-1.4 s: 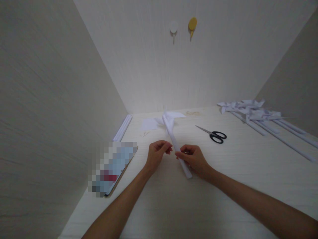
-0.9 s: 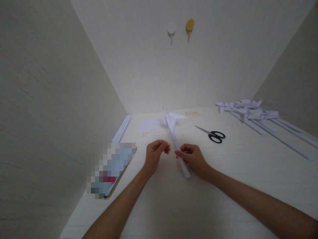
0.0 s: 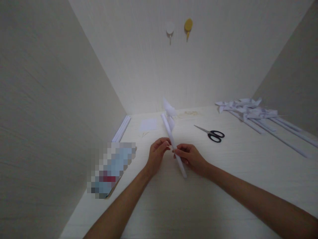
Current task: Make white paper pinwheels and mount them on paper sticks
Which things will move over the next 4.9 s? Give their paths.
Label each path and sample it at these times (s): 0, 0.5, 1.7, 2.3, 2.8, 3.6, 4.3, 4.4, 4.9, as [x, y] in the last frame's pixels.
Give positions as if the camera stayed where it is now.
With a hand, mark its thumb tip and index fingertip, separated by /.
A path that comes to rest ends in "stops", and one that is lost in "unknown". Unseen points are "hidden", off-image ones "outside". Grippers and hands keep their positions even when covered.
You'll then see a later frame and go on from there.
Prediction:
left hand: [169, 143]/[170, 145] [171, 144]/[171, 149] [173, 149]/[172, 154] [171, 144]/[170, 149] [172, 144]/[170, 149] [173, 144]/[169, 149] [174, 145]/[170, 149] [174, 145]/[171, 147] [173, 148]/[173, 148]

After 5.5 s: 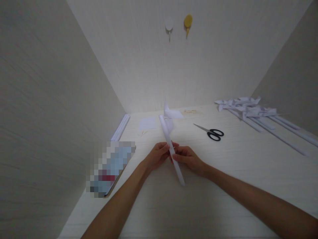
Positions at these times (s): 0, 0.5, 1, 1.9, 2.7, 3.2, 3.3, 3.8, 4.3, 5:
white paper pinwheel on a stick: [168, 139] [169, 139] [166, 138] [164, 133] [243, 125] [246, 127] [246, 127] [248, 129] [251, 131] [251, 131]
left hand: [171, 145]/[176, 147] [171, 145]/[173, 150] [172, 144]/[172, 147] [170, 141]/[171, 142] [171, 145]/[172, 144] [172, 145]/[172, 145] [172, 145]/[172, 145] [173, 147]/[172, 145] [172, 146]/[172, 144] [153, 125]/[150, 124]
right hand: [173, 156]/[173, 160] [171, 157]/[172, 159] [169, 156]/[173, 158] [173, 152]/[175, 154] [257, 139]/[256, 141] [260, 139]/[260, 142] [260, 138]/[261, 141] [235, 126]/[236, 128] [177, 136]/[178, 138] [177, 135]/[178, 138]

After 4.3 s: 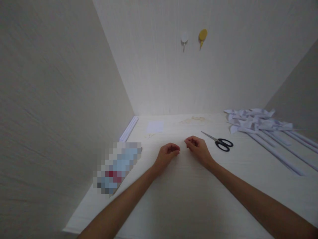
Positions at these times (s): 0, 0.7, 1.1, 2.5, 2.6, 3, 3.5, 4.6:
left hand: [179, 151]/[179, 149] [160, 128]/[158, 127] [160, 129]/[157, 128] [160, 128]/[158, 125] unknown

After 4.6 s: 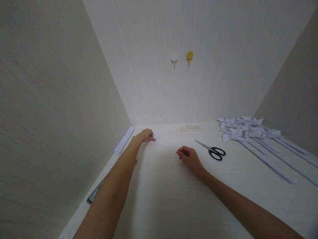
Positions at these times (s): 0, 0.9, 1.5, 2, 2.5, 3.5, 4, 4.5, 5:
white paper square: [154, 136] [170, 130] [182, 158] [181, 176] [178, 184] [179, 181] [181, 183] stops
left hand: [155, 140]/[150, 140] [159, 129]/[154, 136] [173, 159]/[165, 167] [173, 163]/[172, 160] [175, 164]/[173, 165] [179, 168]/[182, 170] [180, 169]/[183, 174] stops
right hand: [178, 152]/[178, 155] [181, 149]/[182, 143] [189, 175]/[184, 173] [191, 191]/[185, 191] [192, 203]/[184, 204] [184, 181]/[183, 182] [183, 175]/[184, 176] [186, 170]/[189, 175] [186, 170]/[189, 175]

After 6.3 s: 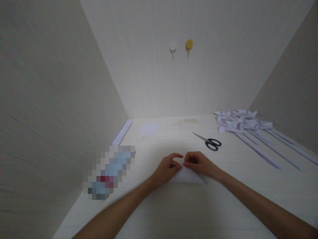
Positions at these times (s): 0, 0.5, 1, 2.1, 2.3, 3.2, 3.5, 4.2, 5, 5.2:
white paper square: [185, 176] [193, 175] [186, 172] [180, 168] [180, 166] [173, 149] [172, 149] [181, 148] stops
left hand: [184, 167]/[184, 159] [190, 185]/[193, 166] [203, 210]/[195, 176] [188, 174]/[182, 154] [187, 173]/[181, 154] [176, 169]/[168, 151] [172, 170]/[162, 151] [184, 179]/[184, 159] [182, 177]/[182, 160] [181, 177]/[181, 161]
right hand: [184, 164]/[187, 167] [188, 161]/[187, 164] [187, 160]/[188, 164] [179, 164]/[176, 152] [182, 162]/[175, 153] [182, 159]/[178, 154] [182, 160]/[178, 153] [181, 172]/[174, 157] [185, 167]/[181, 149] [185, 165]/[180, 150]

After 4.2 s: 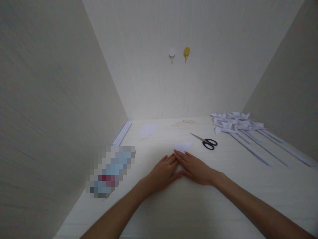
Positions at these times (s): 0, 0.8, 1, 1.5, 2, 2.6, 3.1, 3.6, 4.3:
white paper square: [180, 147] [178, 150] [178, 149] [172, 146] [176, 149] [175, 146] stops
left hand: [183, 176]/[183, 158] [181, 175]/[181, 159] [181, 174]/[181, 160] [170, 158]/[165, 149] [180, 170]/[176, 153] [171, 167]/[167, 150] [174, 168]/[169, 150] [174, 168]/[169, 151] [176, 163]/[169, 148]
right hand: [180, 170]/[173, 156] [184, 165]/[180, 149] [184, 164]/[179, 150] [185, 167]/[181, 150] [181, 173]/[176, 153] [185, 160]/[183, 146] [177, 169]/[173, 153] [185, 158]/[182, 149] [185, 159]/[185, 148]

